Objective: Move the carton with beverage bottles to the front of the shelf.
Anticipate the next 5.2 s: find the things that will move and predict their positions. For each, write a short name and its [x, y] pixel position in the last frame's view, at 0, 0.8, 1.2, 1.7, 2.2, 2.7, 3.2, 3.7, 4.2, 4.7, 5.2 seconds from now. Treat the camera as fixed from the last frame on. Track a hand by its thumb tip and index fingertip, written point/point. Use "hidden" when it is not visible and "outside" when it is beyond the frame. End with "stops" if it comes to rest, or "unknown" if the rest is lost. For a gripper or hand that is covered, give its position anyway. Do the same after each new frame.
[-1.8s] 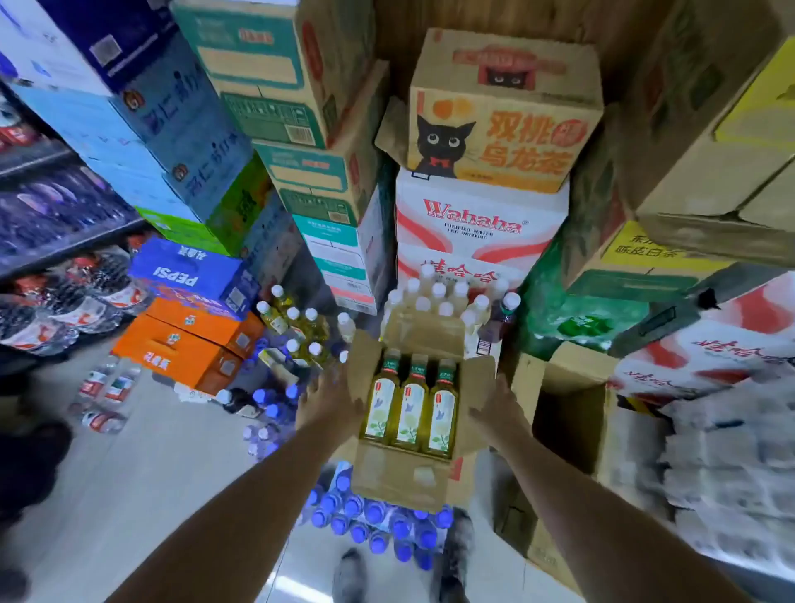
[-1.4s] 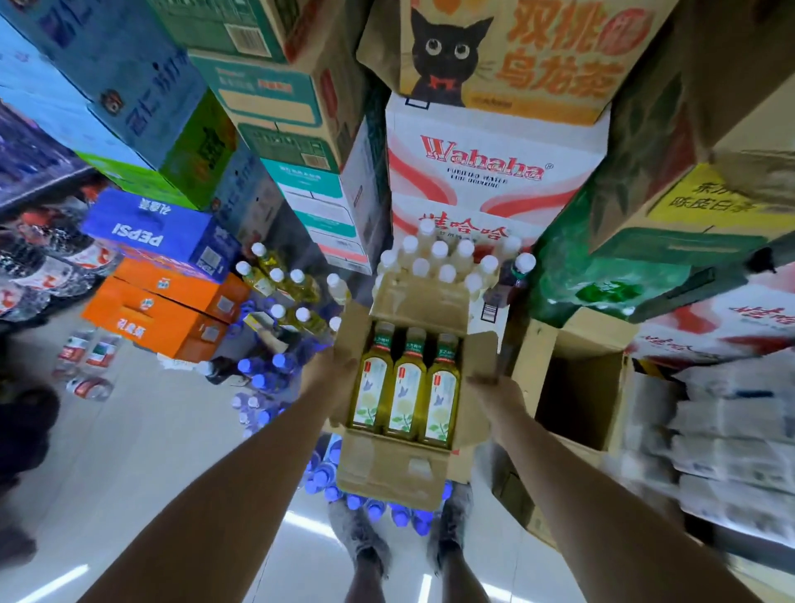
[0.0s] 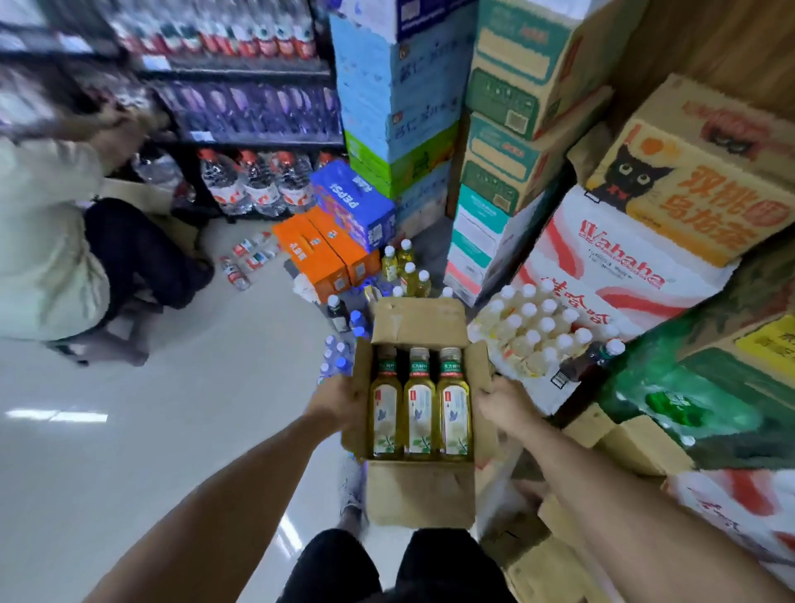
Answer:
open cardboard carton: [420, 410] outside outside outside outside outside outside outside outside outside outside
left hand: [365, 385]/[353, 408] outside outside outside outside outside outside outside outside outside outside
right hand: [477, 389]/[490, 405] [8, 513]/[5, 526] outside outside outside outside outside outside outside outside outside

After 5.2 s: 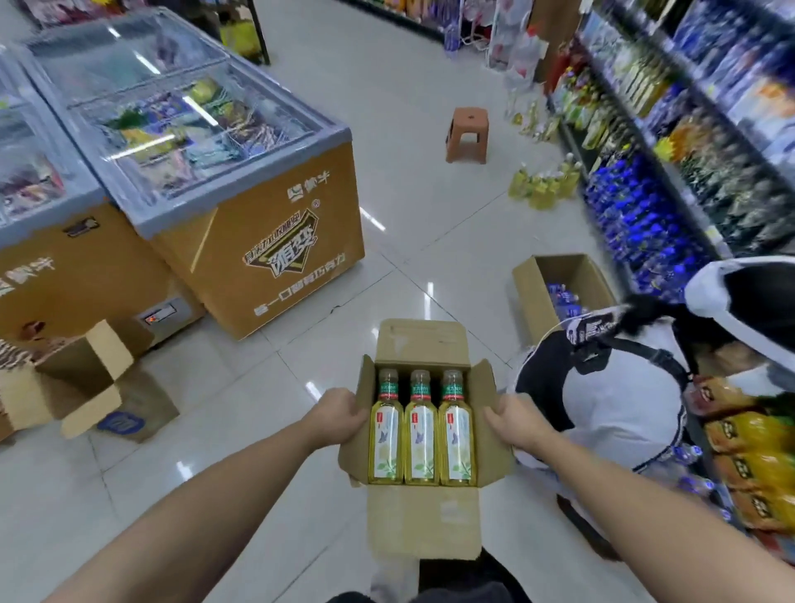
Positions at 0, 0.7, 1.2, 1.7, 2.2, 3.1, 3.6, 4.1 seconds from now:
open cardboard carton: [422, 434] [461, 166] [496, 83] [532, 39] [567, 18] [582, 38] [566, 72] [558, 97]
left hand: [366, 411]/[352, 429] [437, 148]/[426, 150] [484, 58]/[471, 69] [519, 21]/[511, 22] [555, 6]/[548, 6] [583, 23]/[574, 26] [568, 57]/[562, 53] [559, 85]/[555, 78]
right hand: [487, 411]/[500, 431] [501, 164]/[507, 161] [527, 85]/[529, 87] [561, 44]/[560, 48] [590, 24]/[591, 16] [600, 33]/[592, 38] [580, 71]/[573, 73] [568, 99]/[564, 96]

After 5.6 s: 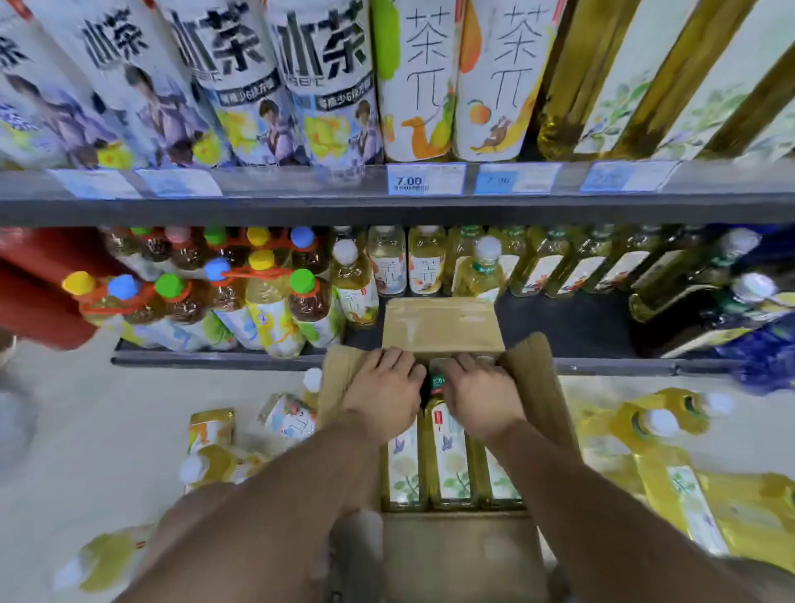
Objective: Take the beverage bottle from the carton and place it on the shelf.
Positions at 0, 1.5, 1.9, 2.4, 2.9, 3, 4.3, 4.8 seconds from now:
yellow tea bottle with white label: [448, 448] [448, 448] [451, 447] [453, 458] [465, 442] [493, 453] hidden hidden
yellow tea bottle with white label: [499, 470] [499, 470] [495, 456] [508, 459] [613, 471] outside hidden hidden
left hand: [412, 395]/[409, 382] [452, 389]/[429, 368] [452, 384]/[432, 384] [481, 388]/[448, 377] [518, 320]/[477, 254] [568, 259]/[503, 151] unknown
right hand: [455, 401]/[444, 379] [482, 386]/[486, 366] [473, 378]/[483, 354] [483, 381]/[520, 366] [546, 306]/[603, 264] [628, 223]/[733, 138] unknown

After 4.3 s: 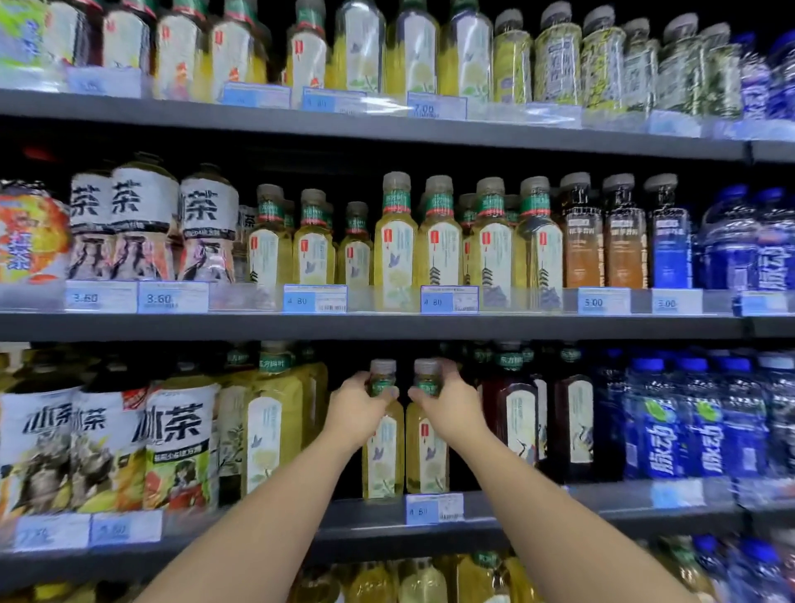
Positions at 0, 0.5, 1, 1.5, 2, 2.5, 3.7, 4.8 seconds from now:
yellow tea bottle with white label: [383, 438] [386, 434] [385, 428] [385, 423] [381, 405] [380, 396] [377, 409] hidden
yellow tea bottle with white label: [427, 435] [427, 438] [423, 429] [421, 425] [413, 404] [408, 397] [386, 449] [386, 449]
left hand: [395, 388]/[381, 379] [388, 462]/[370, 434] [389, 449]/[371, 447] [395, 462]/[391, 434] [373, 459]/[382, 415] [373, 455]/[374, 410] [392, 466]/[387, 459] outside
right hand: [411, 385]/[433, 368] [422, 451]/[431, 411] [424, 461]/[407, 418] [432, 477]/[413, 433] [431, 453]/[410, 412] [421, 429]/[409, 400] [423, 469]/[422, 448] outside

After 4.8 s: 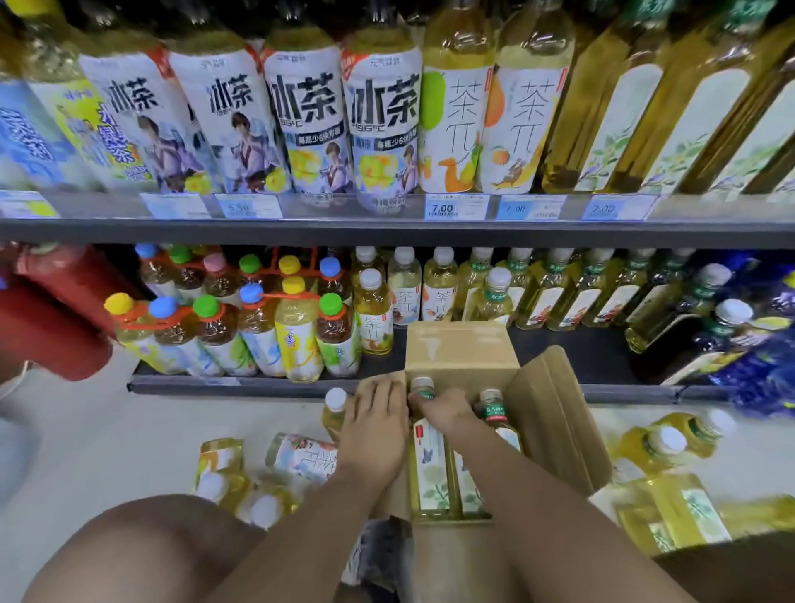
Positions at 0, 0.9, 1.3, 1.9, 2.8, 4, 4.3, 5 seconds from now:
yellow tea bottle with white label: [430, 458] [395, 393] [378, 416] [363, 408] hidden outside outside outside
yellow tea bottle with white label: hidden [430, 481] [427, 470] [424, 461] hidden outside outside outside
left hand: [401, 407]/[398, 389] [417, 423]/[377, 348] [399, 438]/[364, 379] [384, 432]/[356, 380] unknown
right hand: [406, 394]/[422, 410] [453, 363]/[450, 356] [420, 418]/[428, 418] [412, 404]/[422, 406] unknown

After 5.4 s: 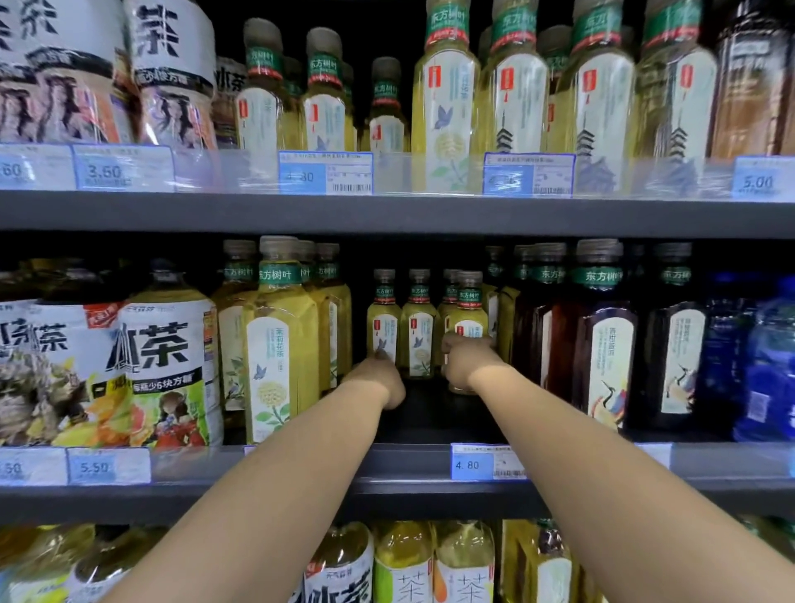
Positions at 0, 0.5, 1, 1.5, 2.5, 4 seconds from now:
yellow tea bottle with white label: outside outside outside outside outside [390, 392]
yellow tea bottle with white label: outside outside outside outside outside [507, 406]
left hand: [381, 392]/[375, 349] [402, 384]/[399, 359] outside/[459, 589] outside outside [404, 331]/[392, 303]
right hand: [452, 374]/[447, 349] [462, 390]/[459, 355] [533, 587]/[511, 532] outside outside [474, 343]/[498, 321]

